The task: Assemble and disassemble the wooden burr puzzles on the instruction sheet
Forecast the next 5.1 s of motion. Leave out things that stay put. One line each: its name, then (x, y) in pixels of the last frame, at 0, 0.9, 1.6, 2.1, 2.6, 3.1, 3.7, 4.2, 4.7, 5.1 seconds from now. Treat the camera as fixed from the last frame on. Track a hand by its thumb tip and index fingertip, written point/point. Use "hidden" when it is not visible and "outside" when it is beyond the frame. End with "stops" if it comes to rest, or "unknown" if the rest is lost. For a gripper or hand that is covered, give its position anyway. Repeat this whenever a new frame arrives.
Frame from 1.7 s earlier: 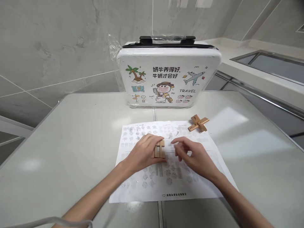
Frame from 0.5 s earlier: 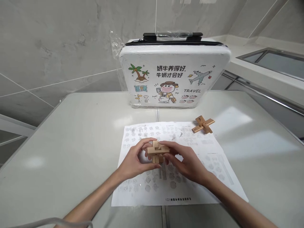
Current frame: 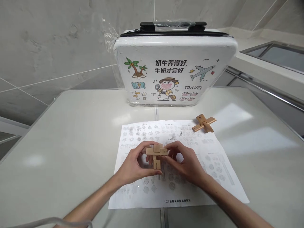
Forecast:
small light wooden burr puzzle of square bars: (157, 155) (154, 154) (164, 168) (160, 164) (171, 137) (186, 124) (188, 122) stops
left hand: (163, 175)/(158, 146) (160, 168)/(154, 142) (167, 187)/(168, 157) (166, 183)/(164, 153) (159, 159)/(155, 138) (156, 158)/(159, 152) (149, 153)/(145, 162) (130, 131)/(121, 146) stops
right hand: (163, 155)/(165, 151) (166, 168)/(156, 153) (164, 179)/(163, 171) (165, 159)/(172, 172) (174, 138)/(172, 150) (188, 124)/(188, 129) (176, 134)/(177, 140) (171, 141)/(174, 149) stops

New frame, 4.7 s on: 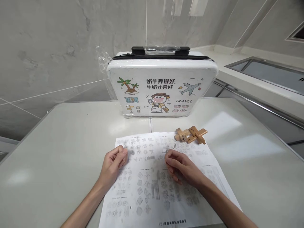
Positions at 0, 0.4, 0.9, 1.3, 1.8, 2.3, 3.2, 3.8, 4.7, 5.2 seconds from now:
brown wooden cross puzzle of flat slotted slats: (197, 135) (197, 135) (197, 135) (197, 135) (197, 135) (197, 135) (198, 134) (202, 135) (148, 177) (148, 176)
left hand: (126, 148)/(117, 163) (126, 148)/(117, 163) (126, 148)/(118, 163) (127, 148)/(118, 163) (126, 149)/(118, 164) (127, 149)/(119, 162) (128, 149)/(119, 162) (129, 151)/(120, 164) (149, 218)/(151, 159) (153, 209)/(151, 159)
right hand: (165, 158)/(170, 165) (165, 158)/(169, 165) (165, 156)/(169, 163) (165, 156)/(168, 163) (164, 157)/(168, 164) (165, 155)/(169, 161) (204, 132)/(201, 147) (191, 140)/(190, 156) (155, 180)/(160, 199) (156, 173)/(160, 188)

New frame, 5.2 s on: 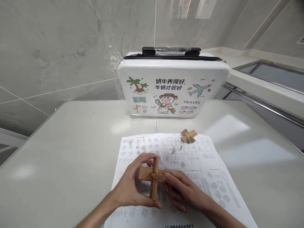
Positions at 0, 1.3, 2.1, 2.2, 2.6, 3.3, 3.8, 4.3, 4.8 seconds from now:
brown wooden cross puzzle of flat slotted slats: (155, 177) (156, 180) (156, 179) (157, 179) (156, 173) (156, 175) (157, 175) (154, 171) (151, 162)
left hand: (161, 210)/(158, 159) (163, 210)/(159, 160) (164, 212)/(159, 160) (164, 211)/(159, 160) (162, 194)/(156, 156) (161, 195)/(158, 158) (167, 200)/(160, 160) (163, 198)/(156, 158) (153, 177)/(153, 152)
right hand: (164, 173)/(167, 189) (164, 176)/(161, 183) (165, 174)/(162, 183) (165, 175)/(162, 184) (167, 178)/(164, 165) (169, 174)/(162, 174) (170, 170)/(165, 170) (164, 172)/(159, 169) (175, 155)/(174, 159)

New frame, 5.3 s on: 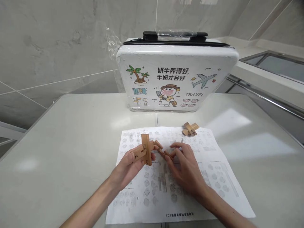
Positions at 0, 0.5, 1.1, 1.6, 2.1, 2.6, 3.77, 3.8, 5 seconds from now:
brown wooden cross puzzle of flat slotted slats: (146, 150) (150, 154) (158, 165) (162, 170) (167, 166) (165, 157) (160, 152) (160, 152) (154, 163)
left hand: (134, 151)/(153, 148) (138, 157)/(161, 152) (161, 190)/(165, 153) (168, 211)/(167, 158) (171, 199)/(170, 162) (157, 157)/(163, 161) (146, 151)/(144, 146) (146, 151)/(144, 146) (159, 173)/(157, 148)
right hand: (168, 156)/(171, 160) (166, 156)/(173, 160) (161, 174)/(157, 162) (164, 164)/(161, 162) (166, 167)/(162, 163) (174, 165)/(166, 163) (171, 152)/(169, 147) (170, 152)/(169, 147) (164, 162)/(157, 157)

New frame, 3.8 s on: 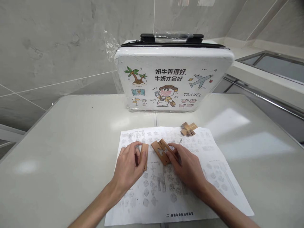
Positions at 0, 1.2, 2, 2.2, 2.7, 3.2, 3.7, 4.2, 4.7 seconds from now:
small light wooden burr puzzle of square bars: (189, 129) (189, 129) (189, 129) (189, 129) (189, 129) (189, 130) (171, 151) (161, 187) (158, 179)
brown wooden cross puzzle of flat slotted slats: (159, 153) (153, 163) (133, 144) (130, 141) (128, 143) stops
left hand: (146, 151)/(143, 147) (158, 173)/(156, 149) (138, 151)/(137, 130) (145, 157)/(147, 141) (155, 172)/(154, 173) (155, 172)/(153, 174) (155, 170)/(154, 159) outside/(172, 177) (163, 219)/(161, 170)
right hand: (169, 152)/(168, 147) (163, 162)/(156, 157) (163, 163)/(158, 160) (164, 160)/(159, 159) (194, 131)/(184, 138) (191, 133)/(190, 133) (173, 158)/(176, 179) (168, 199)/(174, 220) (162, 190)/(165, 197)

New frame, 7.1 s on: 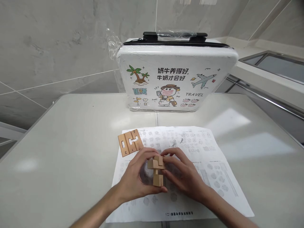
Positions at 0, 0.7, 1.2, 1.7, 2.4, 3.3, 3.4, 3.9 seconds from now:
small light wooden burr puzzle of square bars: (157, 170) (157, 157) (157, 159) (154, 161) (136, 170) (135, 167) stops
left hand: (168, 193)/(161, 158) (158, 168)/(148, 152) (157, 168)/(153, 149) (158, 169)/(164, 153) (142, 175)/(144, 159) (120, 130)/(119, 130) (121, 130)/(120, 130) (122, 132)/(122, 131)
right hand: (164, 169)/(160, 162) (171, 156)/(173, 156) (166, 165)/(166, 162) (164, 167)/(162, 165) (165, 166)/(164, 165) (167, 162)/(164, 163) stops

